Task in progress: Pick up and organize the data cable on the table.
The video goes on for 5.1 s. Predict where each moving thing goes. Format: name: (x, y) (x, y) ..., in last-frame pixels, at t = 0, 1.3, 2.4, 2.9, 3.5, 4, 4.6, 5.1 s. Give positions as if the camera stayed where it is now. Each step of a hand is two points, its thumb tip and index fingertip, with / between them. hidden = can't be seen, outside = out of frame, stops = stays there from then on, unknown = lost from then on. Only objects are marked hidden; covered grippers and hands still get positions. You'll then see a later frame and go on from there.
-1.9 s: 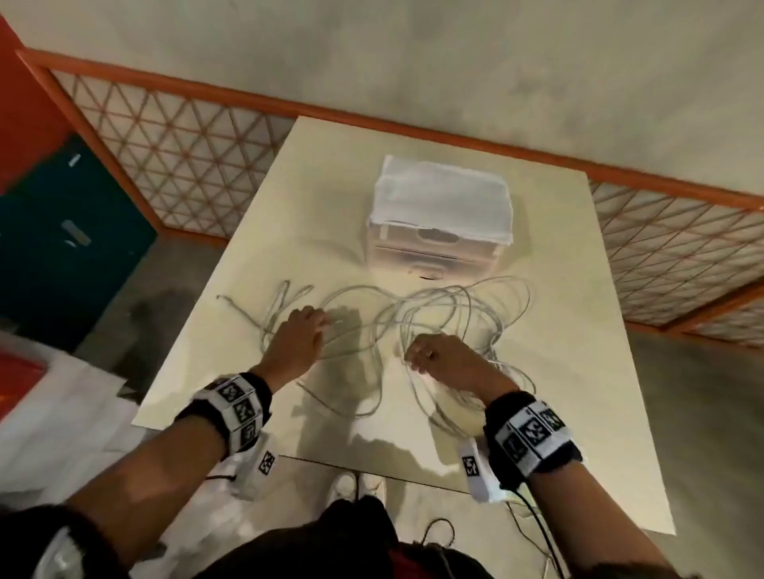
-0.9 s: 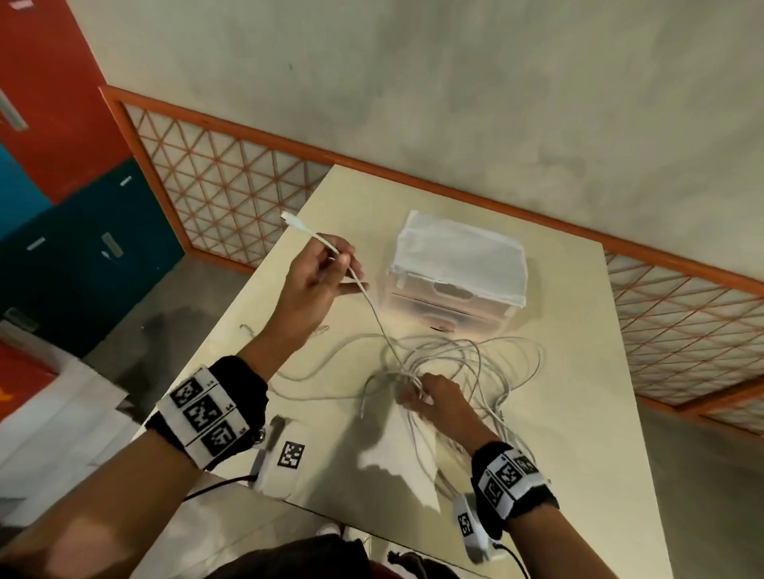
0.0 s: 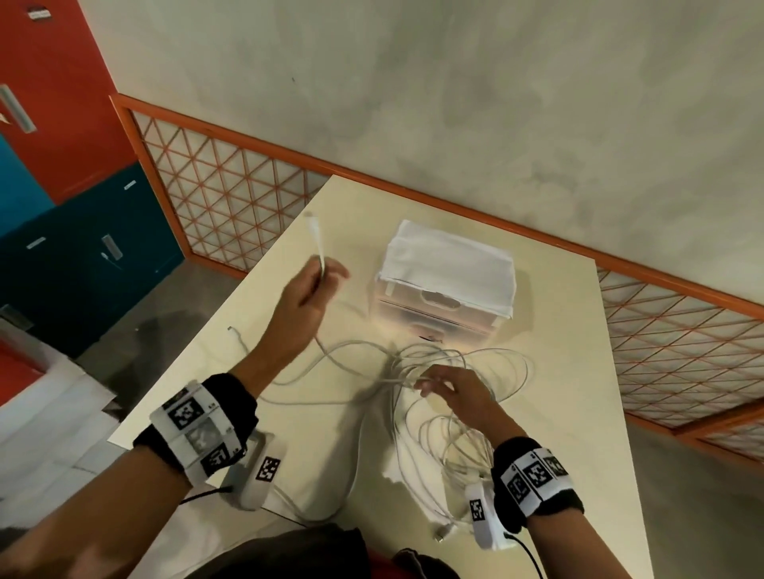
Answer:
bunch of white data cables: (412, 388) (428, 417) (459, 407) (428, 415) (397, 389) (392, 377) (398, 405) (372, 387)
left hand: (340, 275)/(345, 281) (383, 306)/(403, 314) (340, 321)/(341, 339) (332, 320)/(340, 346) (266, 377)/(267, 402) (281, 362)/(281, 386) (359, 319)/(379, 332) (280, 243)/(285, 261)
right hand: (424, 383)/(419, 389) (411, 315)/(413, 315) (546, 254)/(532, 248) (456, 431)/(457, 402) (347, 452)/(357, 444) (370, 407)/(376, 409) (357, 365)/(364, 373) (370, 380)/(382, 397)

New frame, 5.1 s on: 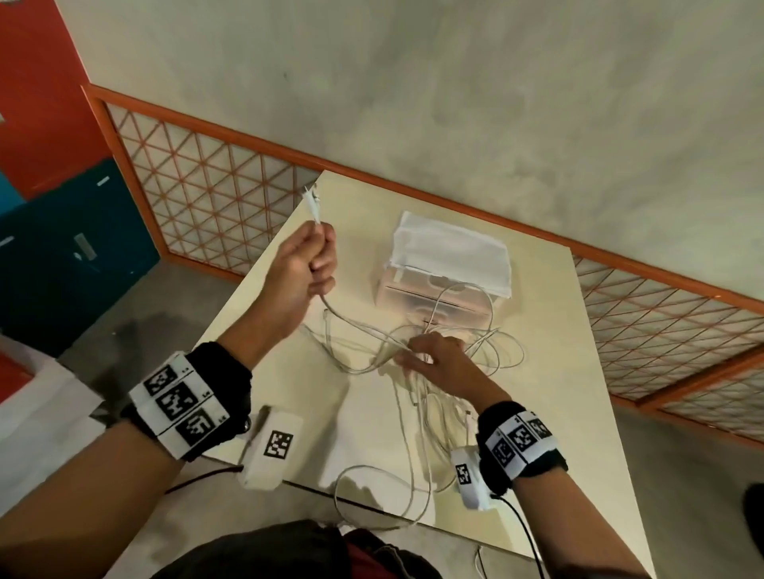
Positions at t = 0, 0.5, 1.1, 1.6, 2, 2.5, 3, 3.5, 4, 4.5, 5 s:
bunch of white data cables: (406, 358) (417, 368) (431, 369) (456, 368) (463, 359) (459, 363) (435, 357) (409, 357) (377, 360) (390, 344) (382, 357)
left hand: (322, 227)/(331, 243) (373, 282)/(376, 295) (385, 291)/(391, 298) (390, 248)/(388, 275) (356, 274)/(351, 301) (407, 288)/(419, 278) (375, 275)/(350, 301) (326, 380)/(293, 384) (291, 364)/(296, 371) (292, 299)/(299, 319) (279, 306)/(290, 328)
right hand: (396, 356)/(405, 372) (409, 301)/(415, 325) (437, 321)/(447, 341) (489, 327)/(489, 359) (516, 290)/(513, 314) (453, 302)/(449, 320) (440, 349)/(450, 366) (398, 385)/(410, 406) (330, 362)/(328, 350) (325, 331)/(321, 324) (317, 365)/(335, 361)

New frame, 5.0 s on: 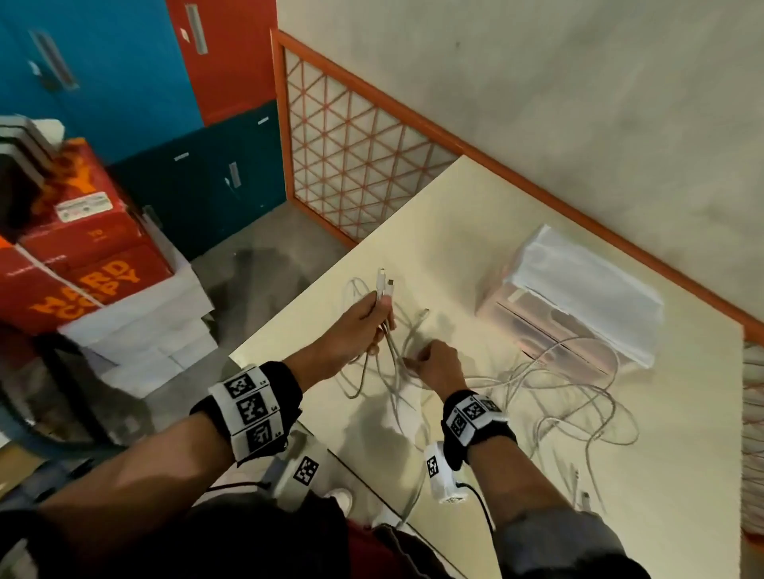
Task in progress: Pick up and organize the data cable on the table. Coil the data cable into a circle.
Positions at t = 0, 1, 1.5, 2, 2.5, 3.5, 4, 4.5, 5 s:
bunch of white data cables: (472, 380) (462, 375) (464, 377) (496, 377) (491, 377) (517, 406) (539, 373) (531, 409) (535, 406)
left hand: (387, 293)/(391, 319) (439, 262)/(444, 286) (469, 296)/(485, 315) (468, 237)/(474, 274) (481, 347)/(465, 311) (533, 360)/(506, 367) (517, 225)/(514, 252) (454, 265)/(406, 272) (502, 310)/(487, 295)
right hand: (399, 358)/(417, 360) (457, 317)/(449, 308) (481, 276)/(481, 271) (415, 356)/(417, 353) (489, 354)/(520, 375) (552, 331)/(546, 347) (521, 368)/(531, 389) (585, 350)/(594, 387) (539, 360)/(539, 397)

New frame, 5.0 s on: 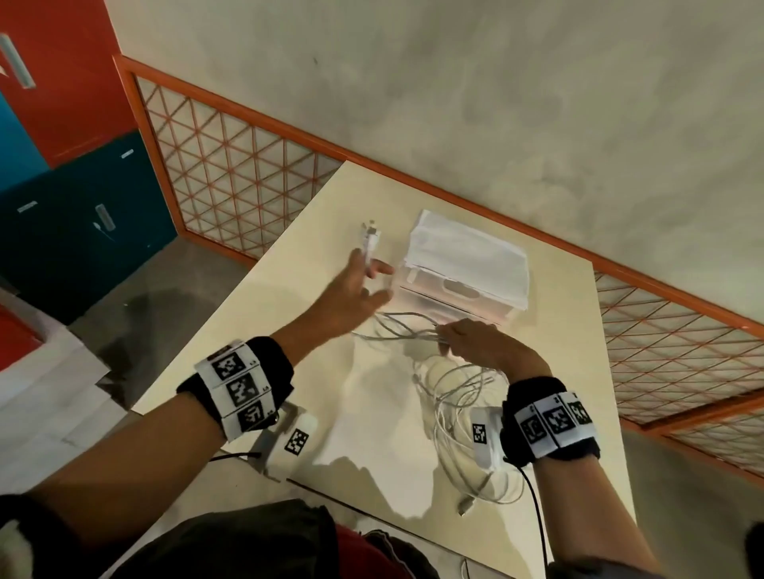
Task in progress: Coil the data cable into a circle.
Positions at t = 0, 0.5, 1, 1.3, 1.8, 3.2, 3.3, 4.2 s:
bunch of white data cables: (439, 364) (435, 371) (441, 369) (431, 360) (421, 362) (434, 337) (433, 336) (440, 360)
left hand: (393, 288)/(375, 277) (431, 275)/(410, 281) (410, 233)/(393, 236) (386, 209)/(369, 217) (376, 218)/(362, 231) (380, 204)/(365, 215) (377, 207)/(362, 219) (442, 317)/(428, 294)
right hand: (437, 325)/(443, 356) (424, 338)/(433, 347) (449, 357)/(467, 324) (458, 355)/(464, 364) (492, 370)/(471, 379) (427, 324)/(459, 344) (452, 307)/(468, 347) (453, 277)/(451, 322)

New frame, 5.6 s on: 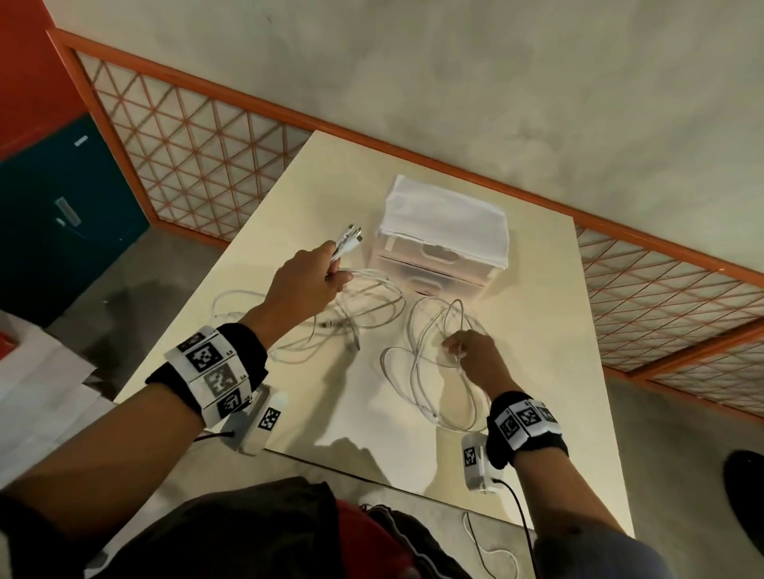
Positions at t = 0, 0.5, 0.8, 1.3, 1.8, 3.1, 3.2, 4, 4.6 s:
bunch of white data cables: (382, 325) (394, 333) (392, 334) (377, 330) (384, 322) (381, 324) (379, 324) (367, 322) (370, 328)
left hand: (349, 269)/(329, 268) (402, 298)/(373, 271) (412, 285)/(400, 279) (377, 216)/(383, 234) (329, 191)/(340, 202) (368, 240)/(357, 260) (370, 243)/(361, 272) (351, 198)/(354, 230) (354, 255)/(349, 274)
right hand: (471, 358)/(445, 350) (434, 252)/(423, 268) (415, 254)/(425, 250) (411, 366)/(415, 360) (460, 306)/(458, 324) (478, 268)/(473, 284) (477, 255)/(471, 270) (439, 321)/(450, 332) (450, 410)/(444, 407)

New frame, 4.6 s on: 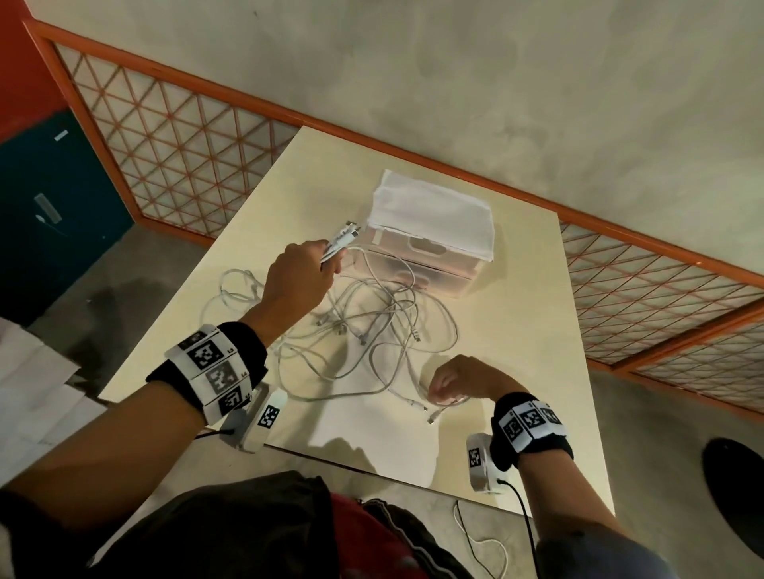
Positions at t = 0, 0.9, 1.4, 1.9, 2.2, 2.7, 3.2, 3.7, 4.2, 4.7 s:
left hand: (342, 247)/(337, 265) (353, 256)/(351, 271) (360, 261)/(354, 276) (385, 267)/(392, 281) (384, 274)/(397, 282) (388, 275)/(395, 299) (394, 279)/(400, 306) (403, 285)/(395, 313) (406, 277)/(409, 313) (411, 279)/(409, 322)
right hand: (438, 400)/(432, 397) (437, 385)/(448, 374) (445, 361)/(453, 365) (399, 256)/(405, 257) (388, 258)/(392, 256) (402, 249)/(391, 251) (408, 259)/(395, 243) (408, 260)/(397, 236) (411, 261)/(401, 238) (411, 264)/(402, 242)

